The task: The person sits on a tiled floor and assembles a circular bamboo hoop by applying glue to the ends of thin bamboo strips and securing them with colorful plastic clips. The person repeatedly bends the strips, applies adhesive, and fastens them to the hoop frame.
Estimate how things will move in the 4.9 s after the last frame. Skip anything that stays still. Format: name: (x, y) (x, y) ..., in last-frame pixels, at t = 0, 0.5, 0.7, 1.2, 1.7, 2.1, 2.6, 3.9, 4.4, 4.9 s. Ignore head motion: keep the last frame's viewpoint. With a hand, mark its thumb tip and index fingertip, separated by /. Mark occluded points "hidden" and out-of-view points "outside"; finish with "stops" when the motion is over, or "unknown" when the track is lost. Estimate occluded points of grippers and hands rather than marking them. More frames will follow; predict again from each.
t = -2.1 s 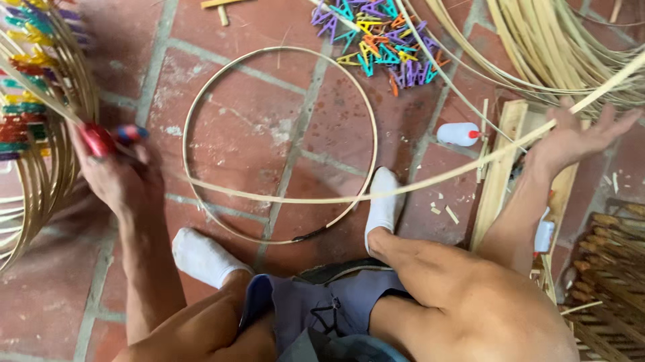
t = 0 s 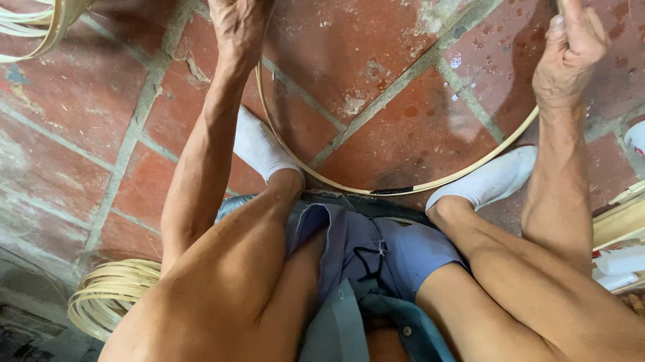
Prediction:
thin bamboo strip: (353, 190) (361, 194) (360, 191) (364, 182) (363, 180) (363, 179) (368, 212) hidden (630, 193) (562, 134)
bamboo hoop with black tape: (398, 60) (408, 62) (410, 61) (417, 58) (418, 59) (419, 58) (424, 108) stops
white glue bottle with red nozzle: (637, 139) (637, 139) (637, 139) (637, 139) (637, 139) (637, 139) (637, 139) (637, 139) outside outside
right hand: (559, 14)/outside (548, 28)/(558, 1) (547, 30)/(558, 3) (541, 37)/(551, 9) (538, 2)/(529, 1) outside (639, 11)/(629, 23) unknown

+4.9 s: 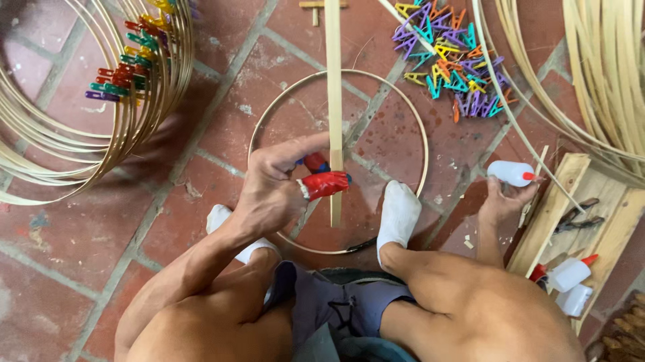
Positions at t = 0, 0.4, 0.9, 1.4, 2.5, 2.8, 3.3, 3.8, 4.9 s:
thin bamboo strip: (335, 106) (364, 102) (381, 116) (398, 119) (406, 127) (389, 124) (369, 81) (356, 72) (357, 79)
white glue bottle with red nozzle: (511, 174) (500, 168) (457, 175) (461, 174) (481, 188) (519, 161) (510, 170) stops
left hand: (342, 186)/(345, 140) (351, 213)/(357, 156) (353, 216)/(367, 158) (369, 217)/(380, 156) (377, 225)/(386, 167) (364, 218)/(373, 171) (344, 200)/(352, 166) (338, 202)/(346, 169) (342, 190)/(349, 162)
right hand: (494, 176)/(536, 176) (484, 166)/(526, 151) (440, 196)/(468, 152) (464, 202)/(468, 159) (479, 208)/(503, 161) (497, 169)/(534, 147) (460, 172)/(471, 165) (457, 128)/(468, 122) (419, 158)/(417, 158)

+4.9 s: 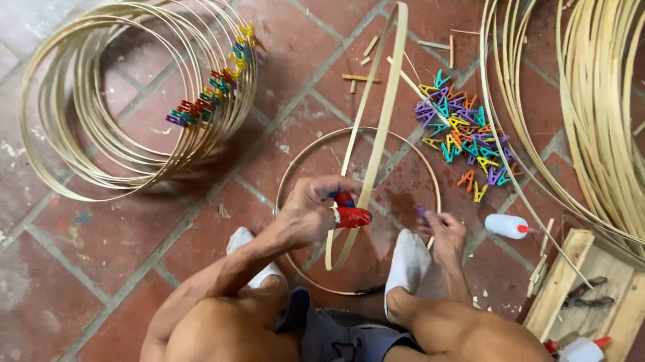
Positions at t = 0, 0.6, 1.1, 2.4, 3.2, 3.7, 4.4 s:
thin bamboo strip: (381, 136) (393, 143) (389, 153) (396, 134) (155, 107) (133, 153) (187, 79)
purple plastic clip: (422, 214) (386, 214) (388, 218) (396, 260) (192, 133) hidden hidden
purple plastic clip: hidden hidden hidden (378, 222) (112, 145) (183, 127) (181, 118)
left hand: (362, 221)/(369, 199) (366, 229)/(379, 202) (348, 221)/(368, 200) (368, 255)/(378, 246) (172, 160)/(159, 151) (182, 145)/(184, 143) (174, 131)/(170, 122)
right hand: (431, 214)/(429, 215) (398, 223)/(402, 214) (452, 225)/(447, 209) (375, 227)/(360, 201) (439, 180)/(438, 167) (409, 220)/(404, 210) (545, 162)/(548, 164)

